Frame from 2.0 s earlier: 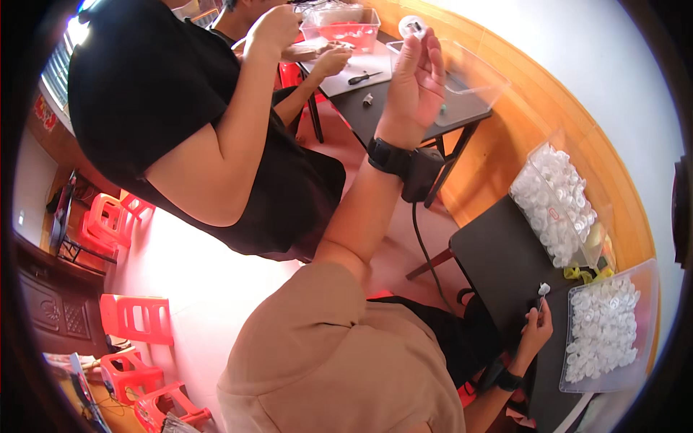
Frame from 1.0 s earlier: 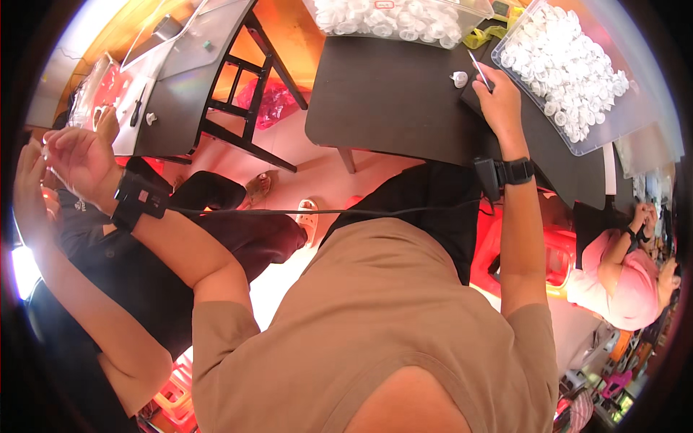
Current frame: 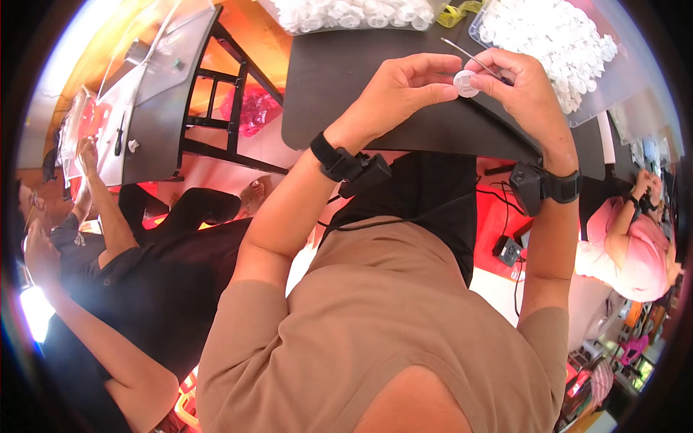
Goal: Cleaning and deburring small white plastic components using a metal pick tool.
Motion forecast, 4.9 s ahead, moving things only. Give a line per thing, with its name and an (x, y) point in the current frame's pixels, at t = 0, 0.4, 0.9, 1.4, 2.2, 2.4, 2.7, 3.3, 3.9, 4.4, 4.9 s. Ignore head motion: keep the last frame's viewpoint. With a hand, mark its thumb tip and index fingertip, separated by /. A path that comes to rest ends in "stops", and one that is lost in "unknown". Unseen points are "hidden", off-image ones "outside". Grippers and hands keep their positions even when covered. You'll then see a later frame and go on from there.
thin metal pick tool: (472, 58) (507, 52) (514, 55) (525, 57) (528, 52) (531, 55) (534, 63) (498, 86) (492, 87) (489, 94) (526, 84)
small white plastic component: (467, 83) (485, 76) (486, 74) (496, 74) (500, 75) (502, 76) (498, 76) (489, 72) (487, 75) (485, 85) (490, 63)
left hand: (451, 91)/(457, 66) (472, 82)/(477, 59) (482, 83)/(484, 58) (488, 85)/(490, 60) (494, 83)/(499, 61) (495, 86)/(499, 63) (492, 86)/(494, 63) (486, 89)/(485, 59) (483, 90)/(486, 65) (481, 96)/(486, 79) (486, 72)/(491, 55)
right hand: (473, 78)/(473, 71) (498, 73)/(492, 66) (502, 73)/(498, 64) (512, 74)/(510, 67) (516, 72)/(513, 66) (515, 75)/(514, 69) (522, 81)/(517, 67) (524, 121)/(507, 86) (517, 123)/(500, 89) (523, 118)/(499, 89) (546, 115)/(528, 82)

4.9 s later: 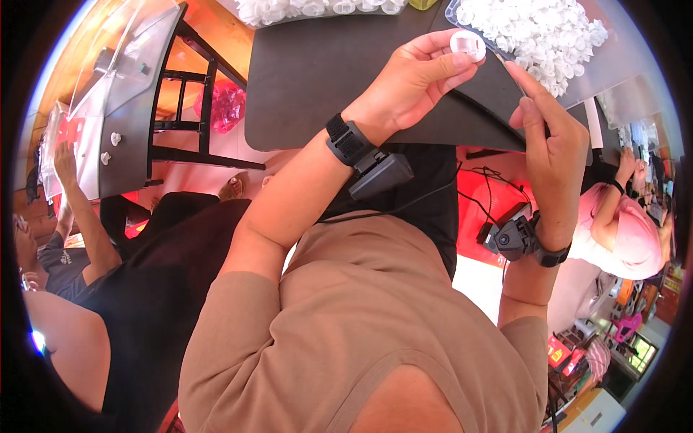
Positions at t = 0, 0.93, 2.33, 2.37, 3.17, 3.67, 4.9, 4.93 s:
thin metal pick tool: (509, 69) (499, 85) (484, 86) (492, 84) (528, 62) (513, 56) (496, 71) (497, 72)
small white plastic component: (468, 47) hidden (459, 47) (450, 38) outside hidden hidden hidden
small white plastic component: hidden hidden hidden hidden (519, 71) (486, 67) (465, 84) (465, 84)
right hand: (531, 104)/(512, 67) (513, 104)/(496, 72) (503, 103)/(494, 83) (504, 103)/(496, 84) (519, 68)/(524, 59) (499, 68)/(492, 64) (479, 89)/(474, 90) (479, 88)/(474, 89)

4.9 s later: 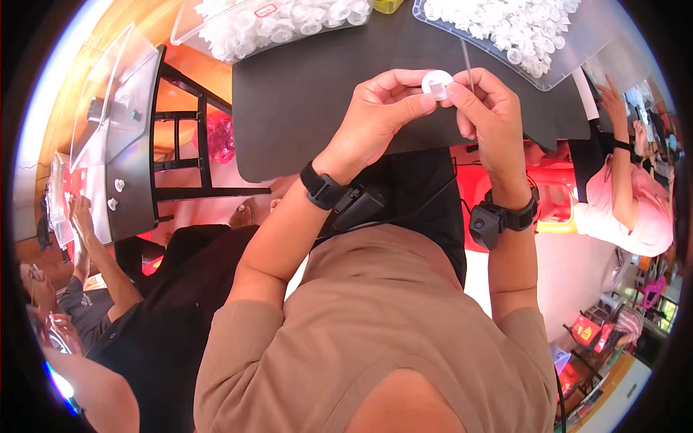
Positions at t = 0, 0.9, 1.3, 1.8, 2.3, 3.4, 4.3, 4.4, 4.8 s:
thin metal pick tool: (468, 65) (468, 58) (469, 58) (461, 94) (453, 97) stops
small white plastic component: (437, 84) (439, 77) (431, 67) (427, 80) (427, 79) (428, 80) (430, 80) (430, 80) (430, 92)
left hand: (429, 98)/(433, 75) (434, 93)/(434, 66) (429, 84)/(429, 59) (423, 89)/(427, 70) stops
right hand: (452, 87)/(449, 88) (455, 77)/(447, 79) (465, 79)/(452, 77) (470, 111)/(459, 88) (466, 113)/(454, 91) (464, 112)/(452, 90) (465, 113)/(452, 91) (465, 112)/(452, 90) (473, 108)/(456, 94)

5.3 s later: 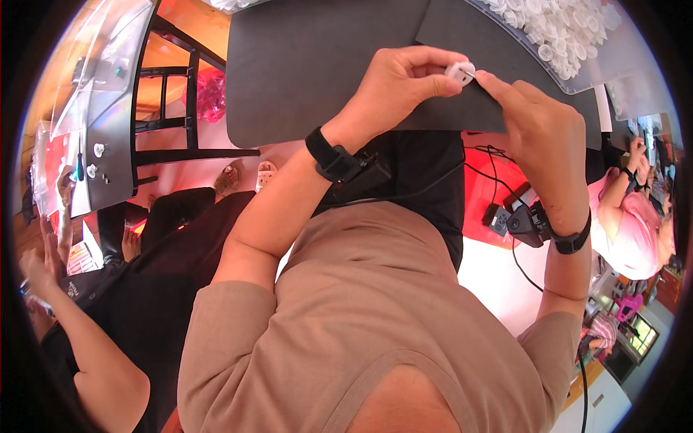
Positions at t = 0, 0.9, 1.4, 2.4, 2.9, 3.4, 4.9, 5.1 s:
thin metal pick tool: (471, 76) (476, 52) (477, 59) (480, 34) (477, 70) (455, 63) (440, 61) (439, 61)
small white plastic component: (460, 74) (461, 40) (460, 40) (457, 47) (446, 48) hidden (437, 49) (436, 51)
left hand: (455, 83)/(460, 61) (458, 54)/(458, 27) (460, 57)/(458, 27) (447, 60)/(452, 28) (438, 59)/(442, 31) unknown
right hand: (513, 106)/(490, 84) (494, 90)/(485, 54) (492, 91)/(480, 58) (472, 55)/(467, 49) (494, 94)/(479, 62) (486, 92)/(464, 58) (473, 102)/(450, 62) (472, 104)/(448, 66)

